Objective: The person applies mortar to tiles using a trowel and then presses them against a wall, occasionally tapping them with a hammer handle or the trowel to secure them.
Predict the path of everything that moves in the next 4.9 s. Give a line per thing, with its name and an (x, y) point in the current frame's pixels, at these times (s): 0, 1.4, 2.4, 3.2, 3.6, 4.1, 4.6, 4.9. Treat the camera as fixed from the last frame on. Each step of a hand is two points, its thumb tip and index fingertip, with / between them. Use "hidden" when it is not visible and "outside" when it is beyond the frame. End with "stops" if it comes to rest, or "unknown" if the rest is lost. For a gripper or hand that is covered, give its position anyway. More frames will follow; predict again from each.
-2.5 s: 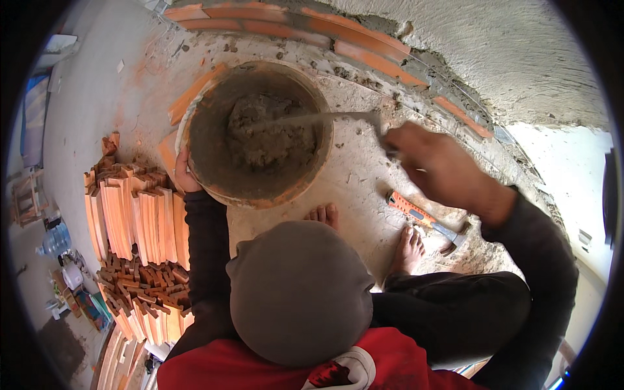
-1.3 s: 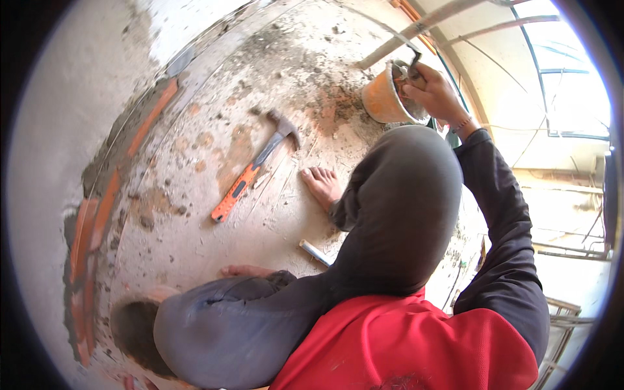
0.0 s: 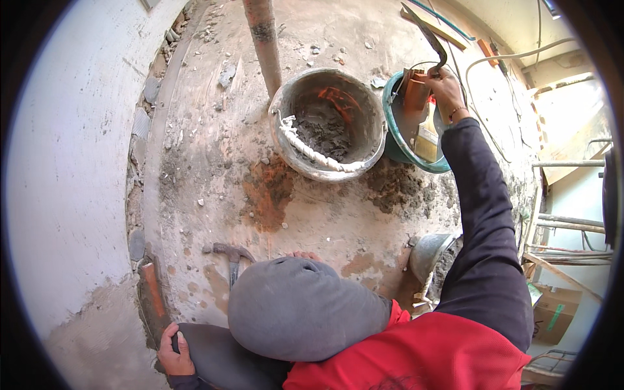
steel trowel with wooden handle: (434, 47) (556, 145) (346, 87) (344, 124) (331, 132) (342, 124) (353, 137) (367, 127)
long ribbed terracotta tile: (416, 93) (396, 120) (284, 178) (283, 180) (282, 181) (283, 182) (286, 181) (252, 190)
left hand: (180, 334)/(175, 327) (316, 210)/(324, 183) (277, 167)/(296, 148) (275, 170)/(288, 150) (271, 172)/(282, 147) (270, 173)/(283, 148) (274, 173)/(287, 148) (212, 180)/(246, 152)
right hand: (428, 81)/(427, 78) (499, 122)/(495, 113) (370, 111)/(376, 110) (373, 130)/(374, 128) (359, 139)/(360, 135) (362, 129)/(366, 128) (374, 138)/(389, 137) (404, 139)/(414, 148)

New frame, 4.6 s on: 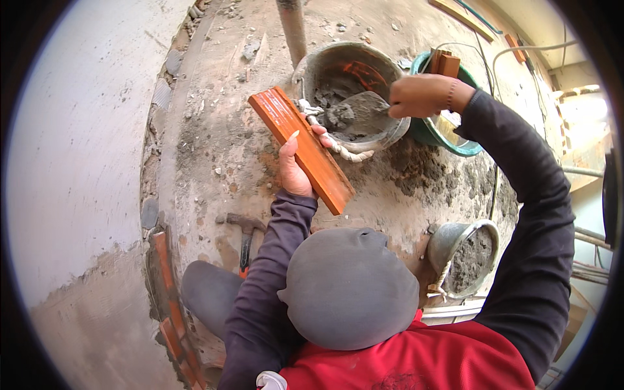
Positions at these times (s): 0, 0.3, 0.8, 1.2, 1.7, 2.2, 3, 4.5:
steel trowel with wooden handle: (374, 110) (389, 98) (286, 88) (271, 115) (287, 121) (238, 146) (313, 163) (345, 43)
long ribbed terracotta tile: (302, 148) (266, 155) (213, 209) (204, 235) (212, 235) (203, 234) (196, 228) (170, 244)
left hand: (290, 138)/(306, 116) (225, 143)/(263, 117) (154, 178)/(212, 150) (155, 198)/(190, 173) (170, 199)/(199, 177) (155, 209)/(186, 179) (139, 226)/(166, 187) (130, 244)/(137, 210)
right hand: (396, 112)/(412, 113) (428, 112)/(438, 123) (325, 147)/(325, 126) (326, 152)/(311, 129) (360, 150)/(335, 127) (297, 196)/(286, 182) (340, 181)/(329, 175) (406, 95)/(404, 84)

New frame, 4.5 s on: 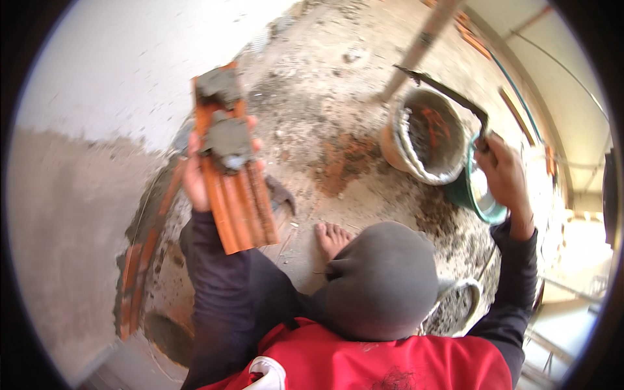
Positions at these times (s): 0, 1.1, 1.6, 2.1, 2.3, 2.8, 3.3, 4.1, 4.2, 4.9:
steel trowel with wooden handle: (460, 100) (423, 139) (419, 154) (422, 162) (439, 158) (412, 136) (395, 163) (367, 168) (369, 167) (396, 133)
long ribbed terracotta tile: (232, 161) (356, 143) (365, 144) (367, 146) (366, 141) (338, 121) (304, 119) (267, 108) (269, 108) (235, 136)
left hand: (187, 136)/(223, 109) (338, 107)/(371, 109) (346, 110)/(378, 115) (349, 114)/(375, 115) (341, 111)/(373, 113) (295, 74)/(341, 68) (241, 83)/(284, 64) (212, 78)/(248, 57) (214, 78)/(251, 57) (169, 109)/(201, 82)
right hand: (480, 155)/(481, 148) (441, 161)/(439, 160) (435, 165)/(448, 175) (439, 174)/(448, 179) (462, 171)/(469, 181) (420, 187)/(427, 172) (397, 190)/(399, 178) (438, 185)/(454, 185) (436, 182)/(453, 183) (448, 142)/(462, 149)

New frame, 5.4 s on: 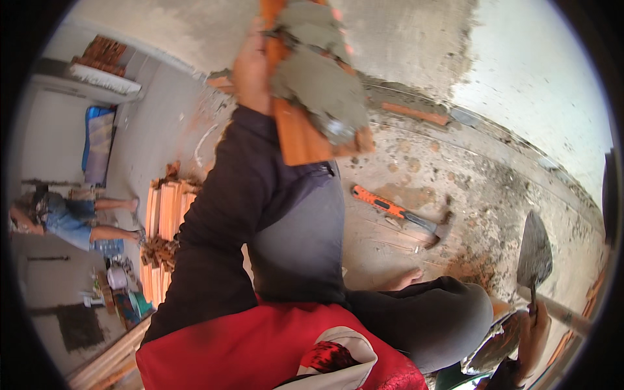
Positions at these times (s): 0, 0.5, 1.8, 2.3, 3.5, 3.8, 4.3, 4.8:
steel trowel with wooden handle: (534, 263) (314, 104) hidden (287, 128) stops
long ribbed terracotta tile: (312, 83) (189, 119) outside (387, 119) (387, 106) (387, 103) (389, 100) (389, 97)
left hand: (260, 29)/(286, 14) (148, 121)/(157, 98) outside (357, 116)/(369, 114) (365, 95)/(370, 99) (365, 93)/(371, 96) (367, 88)/(372, 93) (370, 90)/(373, 93)
right hand: (525, 320)/(533, 305) (371, 131)/(343, 115) (491, 22)/outside (429, 142)/(435, 118) (428, 121)/(432, 114) (431, 116)/(433, 112) (436, 113)/(438, 106) (430, 114)/(436, 108)

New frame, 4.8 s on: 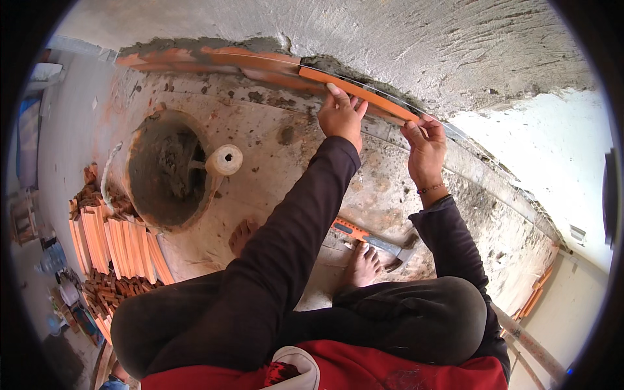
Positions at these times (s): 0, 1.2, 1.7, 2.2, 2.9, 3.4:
claw hammer with orange and black handle: (367, 237) (367, 237) (367, 237) (369, 238) (422, 175) (422, 173)
left hand: (337, 83)/(337, 81) (347, 77)/(349, 88) (352, 77)/(353, 90) (350, 76)/(347, 90) stops
right hand: (411, 125)/(420, 118) (422, 117)/(422, 116) (409, 235)/(409, 222) (393, 255)/(395, 242) (439, 221)/(450, 213) (443, 217)/(453, 211)

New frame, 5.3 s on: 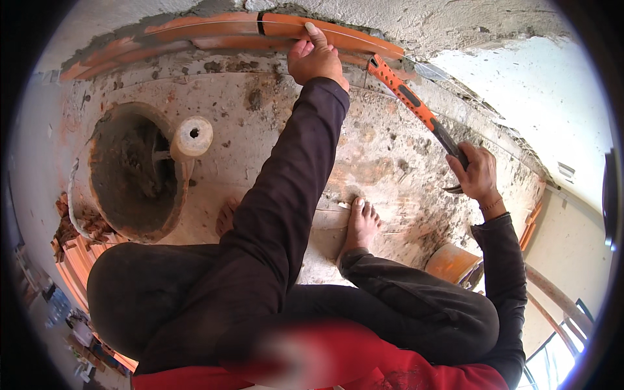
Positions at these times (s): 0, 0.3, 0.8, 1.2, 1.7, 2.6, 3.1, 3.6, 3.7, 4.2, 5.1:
claw hammer with orange and black handle: (424, 115) (423, 116) (415, 118) (413, 116) (416, 112) (407, 104) (405, 100) (405, 108) (407, 106) (407, 115) (407, 111)
right hand: (449, 160)/(458, 154) (449, 161)/(457, 156) (445, 163)/(453, 156) (442, 159)/(451, 151) (442, 155)/(453, 151) (439, 149)/(449, 144) (438, 148)/(448, 142) (438, 151)/(447, 145) (439, 151)/(448, 145) (439, 156)/(449, 149) (437, 156)/(447, 149)

